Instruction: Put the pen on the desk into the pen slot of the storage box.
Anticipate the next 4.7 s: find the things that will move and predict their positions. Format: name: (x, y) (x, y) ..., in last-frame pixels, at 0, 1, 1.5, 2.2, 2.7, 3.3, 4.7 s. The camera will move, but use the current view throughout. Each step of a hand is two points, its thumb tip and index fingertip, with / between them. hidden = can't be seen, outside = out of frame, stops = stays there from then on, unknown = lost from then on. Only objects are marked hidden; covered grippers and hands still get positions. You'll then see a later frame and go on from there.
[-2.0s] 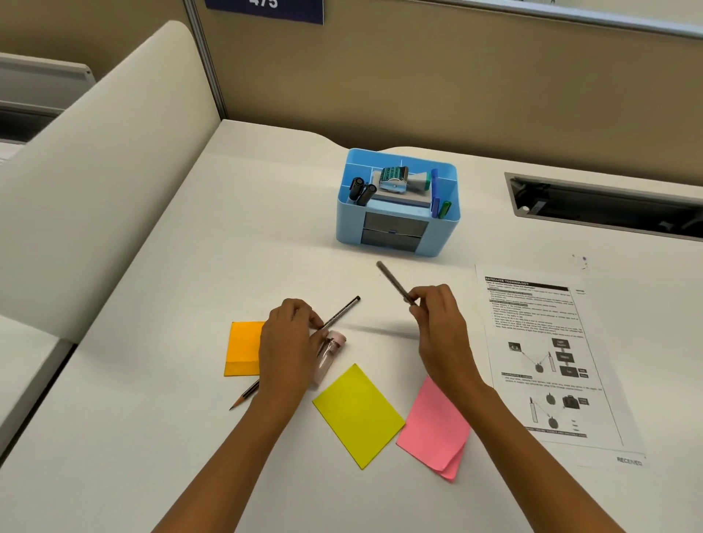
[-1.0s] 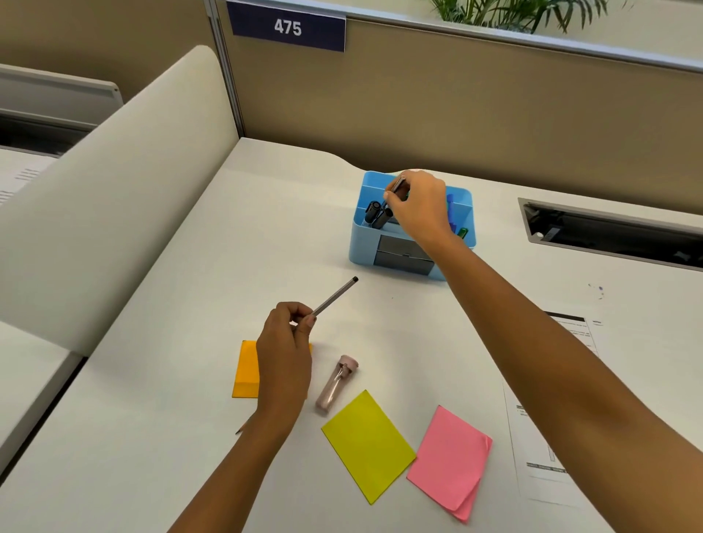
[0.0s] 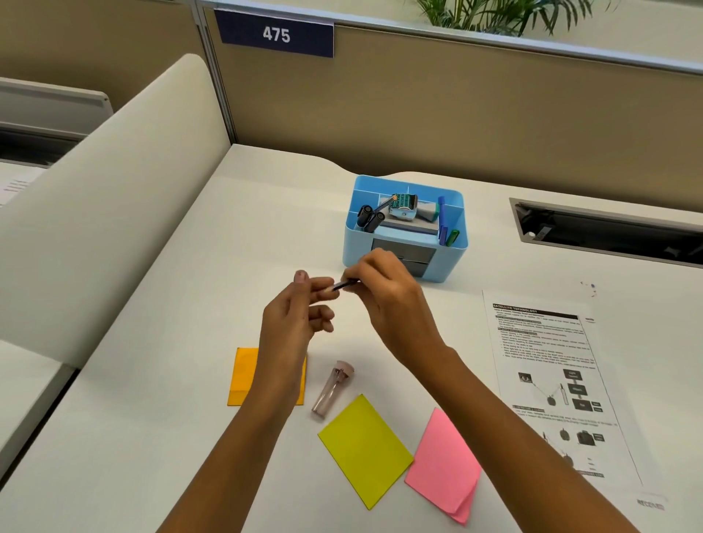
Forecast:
gray pencil with black end: (346, 284) (378, 190) (377, 207) hidden hidden hidden hidden
black pencil with gold end: (250, 427) (250, 427) (250, 427) (263, 420) (269, 393) (334, 312) hidden
left hand: (305, 275)/(332, 279) (328, 338)/(324, 318) (324, 338)/(324, 324) (262, 415)/(257, 404) (275, 379)/(290, 383) (322, 330)/(331, 317) (303, 345)/(317, 329)
right hand: (348, 282)/(351, 275) (390, 167)/(388, 173) (379, 192)/(378, 194) (356, 377)/(337, 364) (304, 413)/(299, 383) (366, 315)/(358, 309) (375, 230)/(367, 225)

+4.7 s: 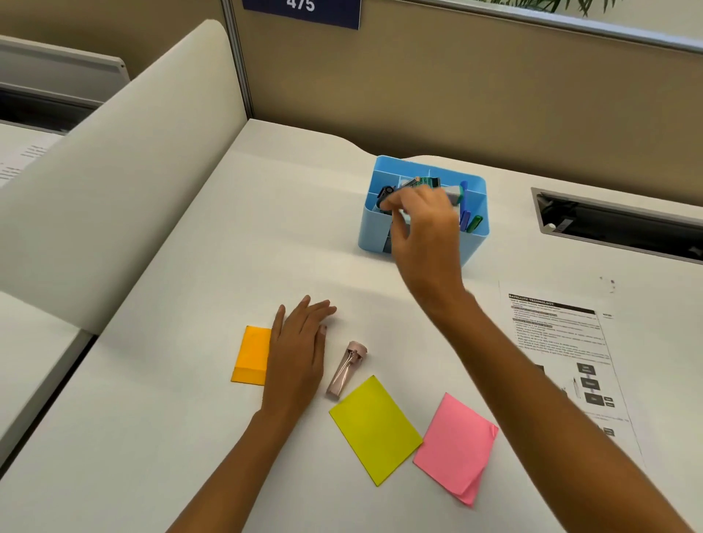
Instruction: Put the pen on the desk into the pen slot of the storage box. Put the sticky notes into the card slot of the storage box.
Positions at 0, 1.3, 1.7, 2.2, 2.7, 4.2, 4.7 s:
orange sticky note pad: (253, 355) (326, 343) (393, 320) (468, 129) (408, 160) stops
left hand: (318, 323)/(332, 308) (315, 321)/(312, 311) (355, 304)/(355, 286) (341, 311)/(345, 287) stops
right hand: (398, 210)/(391, 204) (368, 357)/(374, 328) (424, 329)/(419, 323) (506, 137)/(492, 138) (423, 155)/(421, 151) (446, 440)/(458, 381) (465, 411)/(472, 396)

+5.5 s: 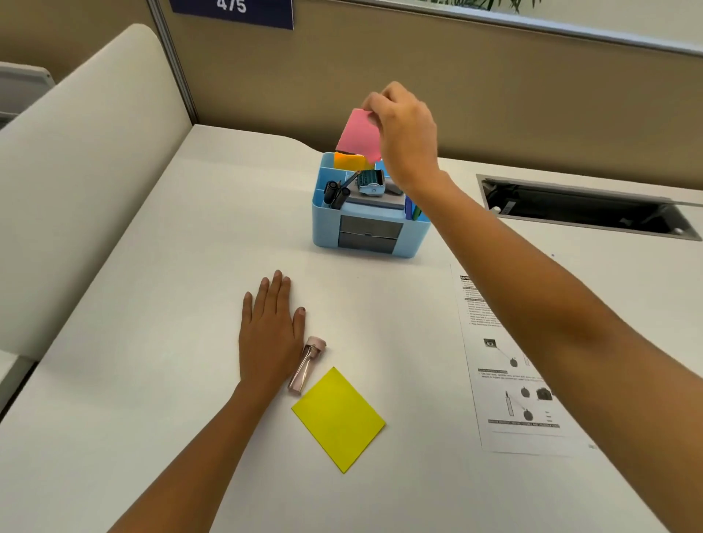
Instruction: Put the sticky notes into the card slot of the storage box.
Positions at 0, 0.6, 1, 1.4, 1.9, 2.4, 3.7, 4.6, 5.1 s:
pink sticky note pad: (361, 135) (350, 163) (351, 169) stops
yellow sticky note pad: (339, 419) (339, 419) (339, 419) (339, 419) (357, 415) (378, 337) (342, 163) (331, 165) (331, 165)
small clear pink capped tube: (306, 366) (306, 366) (306, 366) (306, 366) (306, 366) (306, 366) (306, 366) (298, 370) (319, 329)
left hand: (297, 309)/(282, 280) (294, 305)/(283, 280) (326, 324)/(331, 306) (345, 425)/(364, 386) (354, 397)/(349, 389) (345, 329)/(350, 323) (291, 320)/(296, 295) (287, 327)/(295, 296) (286, 324)/(296, 296)
right hand: (371, 121)/(372, 114) (360, 147)/(350, 145) (375, 170)/(369, 168) (398, 303)/(388, 291) (397, 366)/(395, 349) (406, 348)/(405, 344) (361, 160)/(357, 156) (304, 350)/(299, 333) (335, 332)/(325, 315)

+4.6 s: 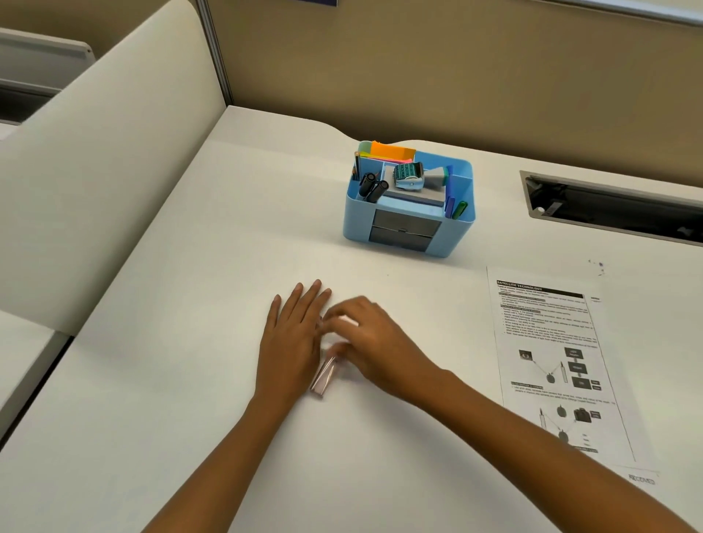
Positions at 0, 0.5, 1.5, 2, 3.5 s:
small clear pink capped tube: (326, 371) (351, 331) (464, 159) hidden hidden
right hand: (331, 348)/(326, 331) (364, 333)/(354, 314) (452, 168)/(458, 166) (462, 162)/(457, 161) (483, 191)/(474, 191)

